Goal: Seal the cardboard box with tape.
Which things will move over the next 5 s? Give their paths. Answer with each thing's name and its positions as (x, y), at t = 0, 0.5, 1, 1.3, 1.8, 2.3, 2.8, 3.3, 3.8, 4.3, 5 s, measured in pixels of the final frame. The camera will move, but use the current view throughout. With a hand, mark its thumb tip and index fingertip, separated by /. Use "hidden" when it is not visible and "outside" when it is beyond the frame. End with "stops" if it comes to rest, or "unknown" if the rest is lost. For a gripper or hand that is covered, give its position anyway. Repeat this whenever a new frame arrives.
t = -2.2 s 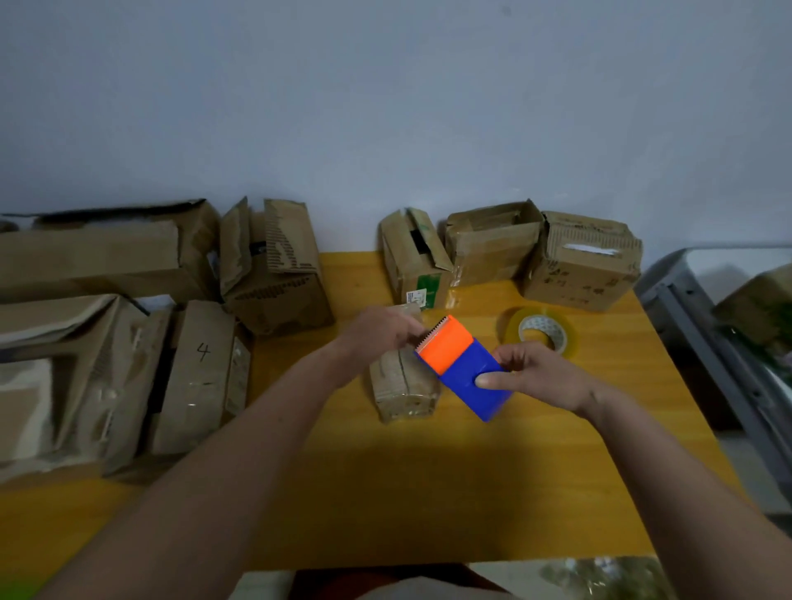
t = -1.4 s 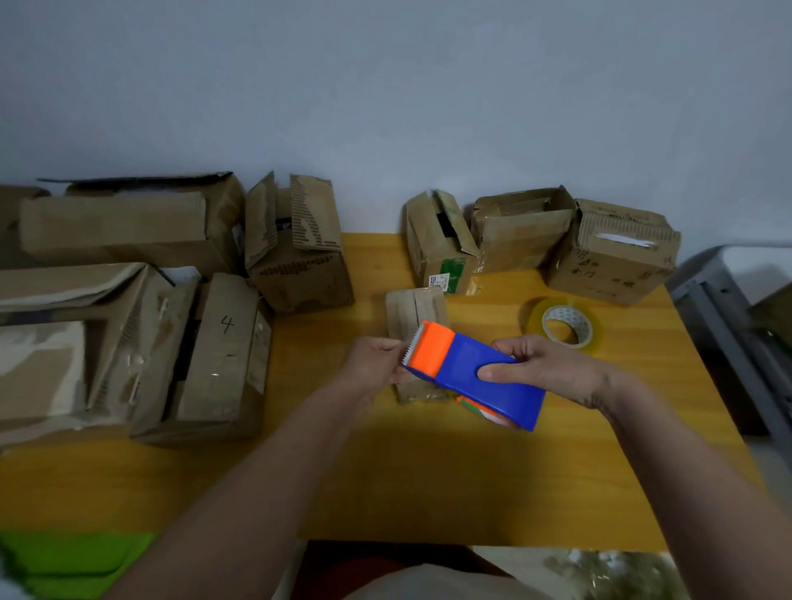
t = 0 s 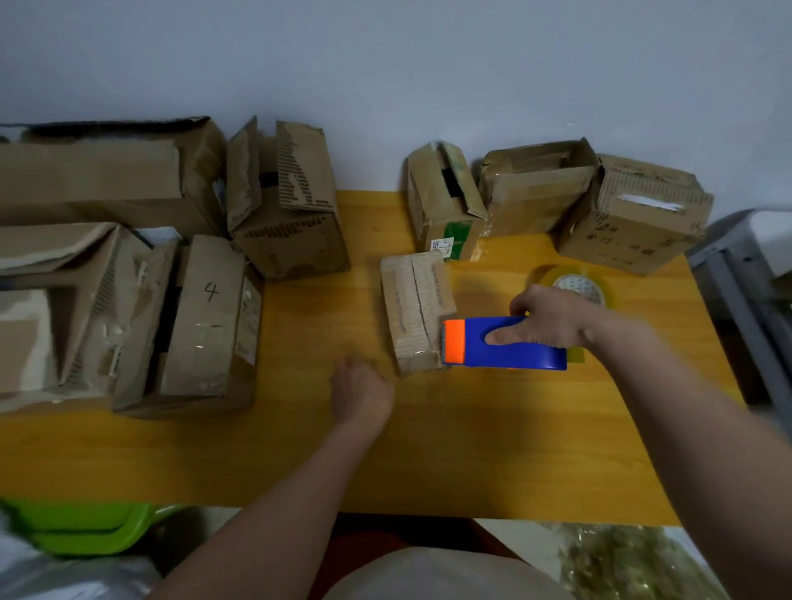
small narrow cardboard box: (417, 310) (425, 305) (429, 304) (428, 304) (428, 302) (427, 305) (393, 331) (398, 325) (402, 318) (401, 322) (392, 323)
blue and orange tape dispenser: (504, 343) (533, 345) (553, 352) (530, 355) (543, 345) (533, 365) stops
left hand: (375, 378)/(362, 361) (402, 383)/(417, 323) (428, 401)/(438, 324) (416, 400)/(439, 326) (452, 382)/(437, 312) (416, 370)/(417, 320) (401, 388)/(418, 327) (408, 366)/(393, 290) (423, 350)/(382, 287) (414, 357)/(369, 296) (402, 371)/(366, 299)
right hand: (483, 335)/(506, 320) (516, 343)/(536, 339) (532, 349)/(564, 349) (509, 348)/(542, 330) (525, 348)/(551, 351) (474, 336)/(479, 310) (434, 302)/(433, 340) (445, 290)/(457, 272) (457, 290)/(450, 280) (474, 304)/(433, 296) (393, 297)/(411, 261)

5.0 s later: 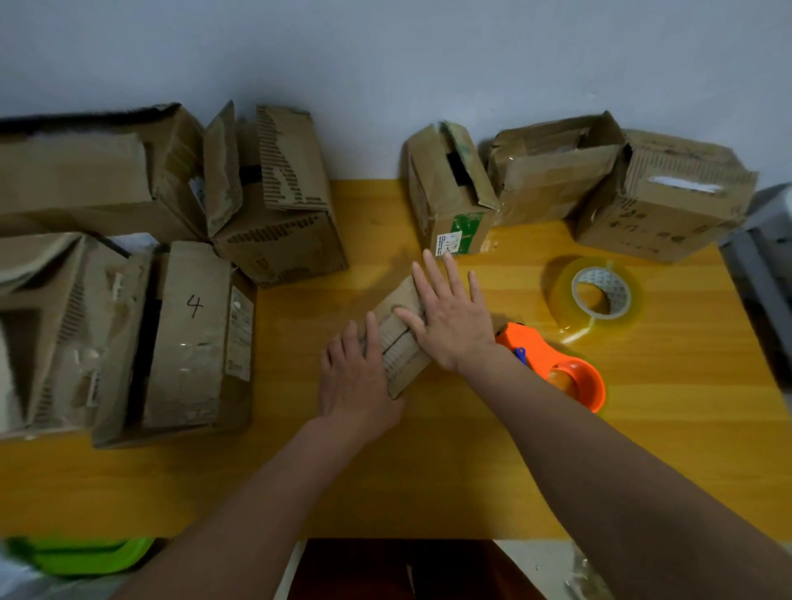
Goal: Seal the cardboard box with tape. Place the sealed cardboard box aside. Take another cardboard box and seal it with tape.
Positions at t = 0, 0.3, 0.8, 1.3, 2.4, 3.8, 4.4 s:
small narrow cardboard box: (398, 336) (403, 332) (428, 316) (566, 255) (687, 285) (721, 293) (721, 293)
cardboard box with white strip: (666, 195) (666, 195) (666, 195) (666, 195) (671, 187) (597, 166) (402, 349)
left hand: (411, 387)/(367, 309) (411, 389)/(367, 306) (419, 366)/(439, 247) (512, 313)/(515, 188) (656, 224)/(611, 186) (549, 168)/(509, 178) (360, 363)/(343, 365)
right hand: (399, 307)/(416, 262) (403, 357)/(422, 306) (447, 358)/(448, 251) (583, 307)/(629, 198) (726, 322)/(730, 238) (693, 206)/(701, 206) (450, 366)/(466, 368)

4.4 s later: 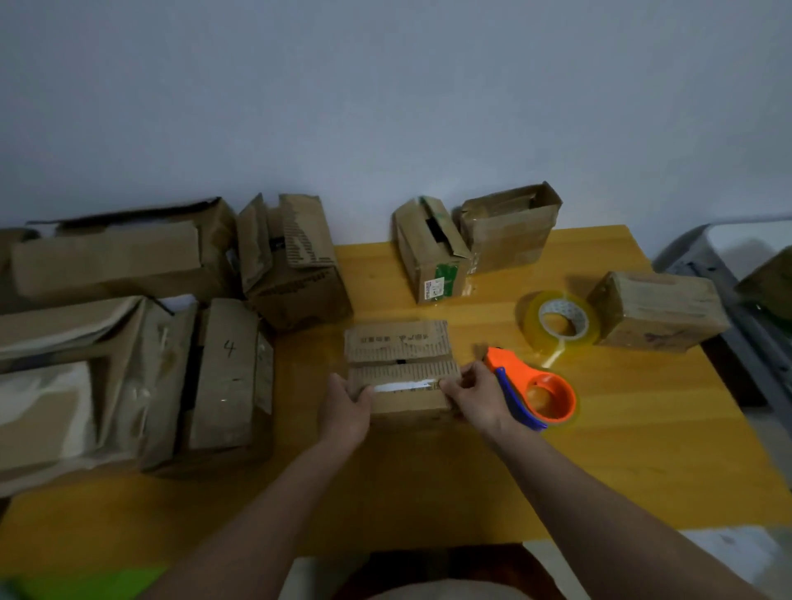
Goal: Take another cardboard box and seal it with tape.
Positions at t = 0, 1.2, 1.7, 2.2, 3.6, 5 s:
blue and orange tape dispenser: (531, 388) (516, 370) (509, 352) (477, 378) (415, 354) (456, 361)
cardboard box with white strip: (401, 372) (410, 374) (409, 388) (409, 388) (409, 388) (417, 381)
left hand: (368, 382)/(354, 385) (449, 403)/(409, 341) (446, 317)/(479, 307) (419, 328)/(428, 330) (335, 353)/(336, 344) (403, 416)/(364, 342)
right hand: (440, 379)/(454, 381) (533, 393)/(531, 388) (547, 372)/(534, 369) (484, 374)/(500, 384) (394, 340)/(429, 344) (438, 341)/(472, 354)

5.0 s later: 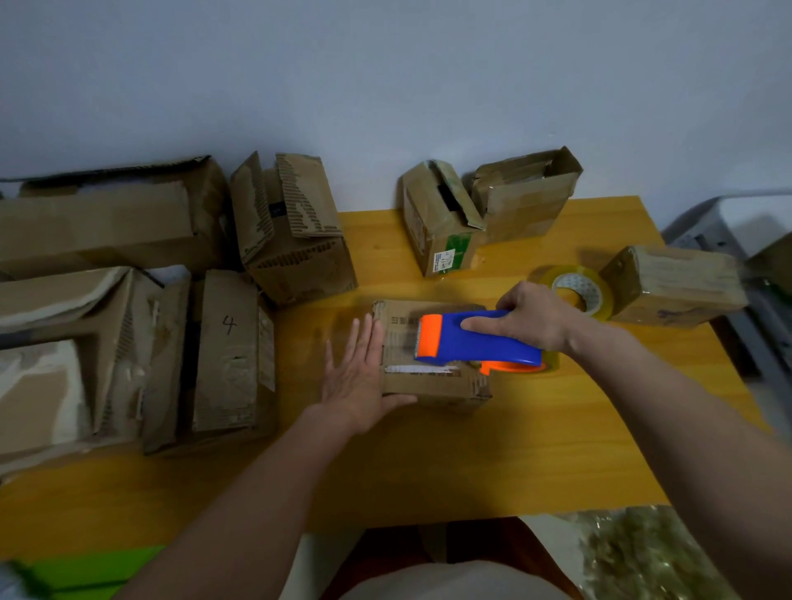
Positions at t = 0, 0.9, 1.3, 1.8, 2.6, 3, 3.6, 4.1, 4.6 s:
blue and orange tape dispenser: (480, 341) (570, 352) (578, 349) (590, 346) (558, 357) (547, 358) (536, 380) stops
left hand: (417, 395)/(375, 318) (460, 400)/(417, 301) (463, 401)/(431, 303) (518, 390)/(497, 316) (514, 393)/(495, 317) (510, 400)/(464, 308) (379, 346)/(365, 321) (382, 326)/(389, 346) (375, 327)/(378, 328)
right hand: (461, 319)/(493, 332) (561, 339)/(573, 351) (561, 328)/(590, 343) (578, 325)/(594, 341) (541, 346)/(573, 335) (531, 365)/(552, 360) (462, 345)/(474, 325) (473, 327)/(463, 343) (473, 335)/(449, 351)

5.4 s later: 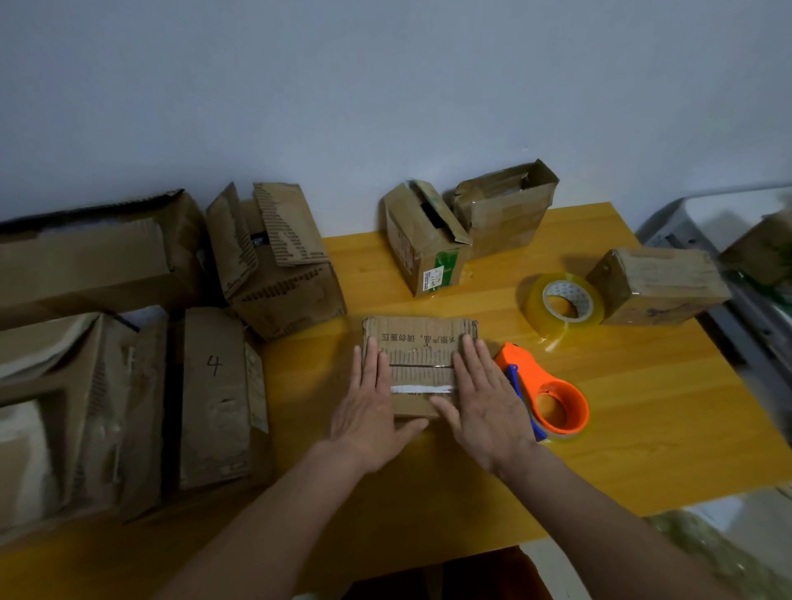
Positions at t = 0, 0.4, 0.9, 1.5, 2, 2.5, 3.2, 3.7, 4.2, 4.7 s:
blue and orange tape dispenser: (542, 392) (542, 392) (542, 392) (542, 392) (542, 392) (542, 392) (542, 392) (542, 392) (541, 384) (543, 334)
left hand: (427, 418)/(379, 346) (371, 350)/(374, 340) (361, 338)/(378, 355) (362, 337)/(387, 361) (421, 396)/(384, 339) (379, 346)/(363, 321) (430, 366)/(366, 325) (432, 412)/(468, 370) (432, 419)/(439, 406) (461, 300)/(466, 243)
right hand: (432, 394)/(457, 345) (452, 381)/(469, 348) (462, 354)/(457, 340) (473, 350)/(452, 345) (410, 400)/(410, 354) (441, 395)/(473, 355) (489, 361)/(498, 327) (471, 385)/(486, 399) (514, 412)/(548, 396) (557, 373)/(544, 355)

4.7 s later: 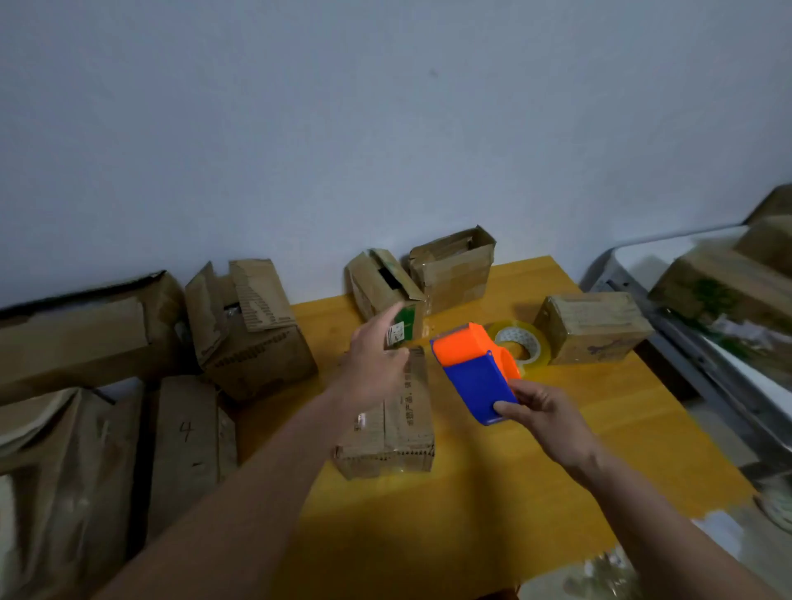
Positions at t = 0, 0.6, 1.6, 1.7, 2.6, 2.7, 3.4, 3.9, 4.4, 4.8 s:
blue and orange tape dispenser: (478, 372) (460, 400) (445, 443) (461, 467) (445, 485) (444, 491) (451, 447) (442, 444) (442, 447) (452, 450)
left hand: (404, 347)/(405, 299) (394, 355)/(424, 342) (369, 399)/(372, 400) (354, 397)/(355, 408) (338, 463)/(333, 454) (333, 467)/(330, 459) (324, 439)/(333, 440) (322, 442)/(331, 443) (318, 480)/(288, 441) (339, 500)/(352, 423)
right hand: (494, 406)/(482, 392) (475, 412)/(474, 420) (456, 448)/(461, 445) (463, 463)/(467, 461) (426, 486)/(442, 479) (428, 493)/(444, 485) (420, 444)/(457, 427) (410, 441)/(449, 421) (410, 443)/(447, 423) (422, 444)/(459, 435)

